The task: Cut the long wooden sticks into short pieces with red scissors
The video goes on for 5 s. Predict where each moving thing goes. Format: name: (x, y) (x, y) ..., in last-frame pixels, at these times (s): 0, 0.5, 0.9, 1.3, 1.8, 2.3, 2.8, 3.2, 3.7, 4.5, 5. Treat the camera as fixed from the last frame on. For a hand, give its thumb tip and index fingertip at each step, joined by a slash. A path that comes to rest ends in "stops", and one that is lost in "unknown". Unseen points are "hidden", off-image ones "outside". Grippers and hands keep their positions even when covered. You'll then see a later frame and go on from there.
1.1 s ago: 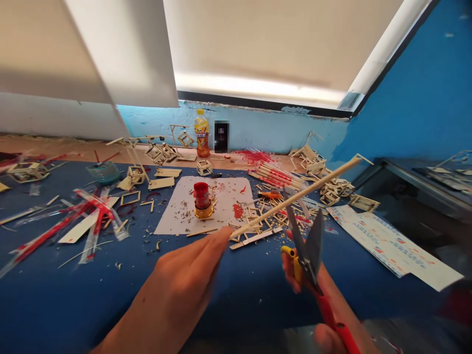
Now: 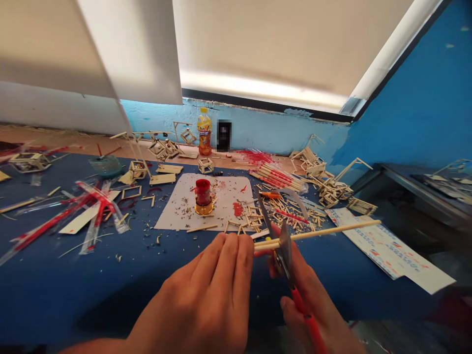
red and yellow scissors: (288, 267) (286, 267) (289, 264) (290, 264) (294, 261) (283, 238) (281, 232) stops
long wooden stick: (310, 235) (297, 229) (299, 227) (300, 228) (246, 161) (256, 232) (253, 254) (252, 254) (254, 261) (252, 261) (259, 268)
short wooden stick: (262, 247) (260, 245) (269, 248) (271, 252) (260, 256) (250, 261) (240, 264) (240, 264) (243, 289) (245, 272) (248, 281)
left hand: (224, 276)/(268, 245) (232, 265)/(256, 243) (248, 245)/(260, 241) (249, 246)/(258, 241) (201, 207)/(205, 204) (221, 242)/(225, 241) (234, 258)/(239, 262) (231, 257)/(239, 256) (222, 277)/(237, 264) (234, 272)/(245, 257) (236, 278)/(245, 268)
right hand: (282, 296)/(285, 238) (279, 288)/(282, 237) (278, 297)/(280, 225) (279, 298)/(279, 222) (282, 281)/(303, 227) (293, 246)/(294, 228) (256, 250)/(249, 249) (259, 253)/(250, 256) (260, 257)/(255, 263) (260, 265)/(251, 259) (260, 268)/(252, 265)

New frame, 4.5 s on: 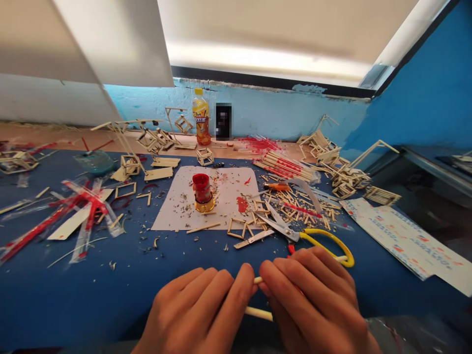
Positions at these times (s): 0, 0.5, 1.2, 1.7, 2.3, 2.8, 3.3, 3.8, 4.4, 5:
red and yellow scissors: (294, 235) (294, 235) (294, 235) (294, 235) (294, 235) (294, 235) (294, 235) (294, 235) (296, 237) (384, 270)
long wooden stick: (262, 279) (270, 286) (304, 279) (294, 270) (285, 256) (265, 247) (258, 253) (257, 246) (246, 240) (272, 266)
short wooden stick: (255, 313) (258, 315) (238, 298) (201, 236) stops
short wooden stick: hidden hidden (242, 280) (201, 231) (254, 255) (250, 255) (255, 259) (255, 251) (246, 252) (271, 285)
left hand: (239, 302)/(253, 275) (243, 304)/(253, 285) (230, 284)/(235, 286) (211, 243)/(215, 228) (265, 263)/(254, 296) (261, 263)/(256, 277) (259, 269)/(259, 281) (258, 262)/(257, 280) (258, 254)/(263, 257) (289, 287)/(291, 292)
right hand: (272, 281)/(261, 276) (271, 283)/(261, 280) (279, 280)/(282, 295) (299, 274)/(288, 267) (292, 256)/(290, 249) (267, 251)/(267, 246) (260, 258)/(250, 246) (267, 251)/(263, 223) (310, 263)/(315, 232) (356, 299)/(327, 247)

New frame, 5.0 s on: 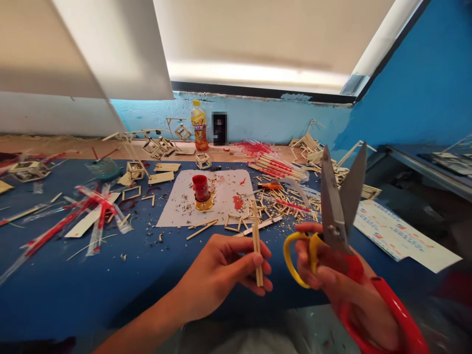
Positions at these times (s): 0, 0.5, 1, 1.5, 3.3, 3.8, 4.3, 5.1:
red and yellow scissors: (336, 236) (307, 202) (327, 211) (318, 212) (293, 271) (298, 278) (301, 281) (299, 299)
long wooden stick: (257, 243) (277, 287) (282, 292) (279, 292) (276, 243) (284, 255) (283, 253) (287, 277)
short wooden stick: (257, 257) (273, 292) (277, 297) (274, 296) (260, 248) (268, 263) (278, 263) (282, 294)
left hand: (269, 255)/(273, 262) (293, 295)/(294, 307) (294, 300)/(299, 315) (289, 296)/(295, 310) (219, 285)/(250, 241) (233, 292)/(250, 250) (255, 266)/(275, 250) (255, 301)/(272, 272)
right hand: (318, 260)/(302, 228) (277, 233)/(280, 195) (280, 238)/(292, 198) (277, 241)/(285, 200) (286, 341)/(292, 241) (280, 313)/(301, 248) (286, 293)/(284, 274) (282, 328)/(276, 312)

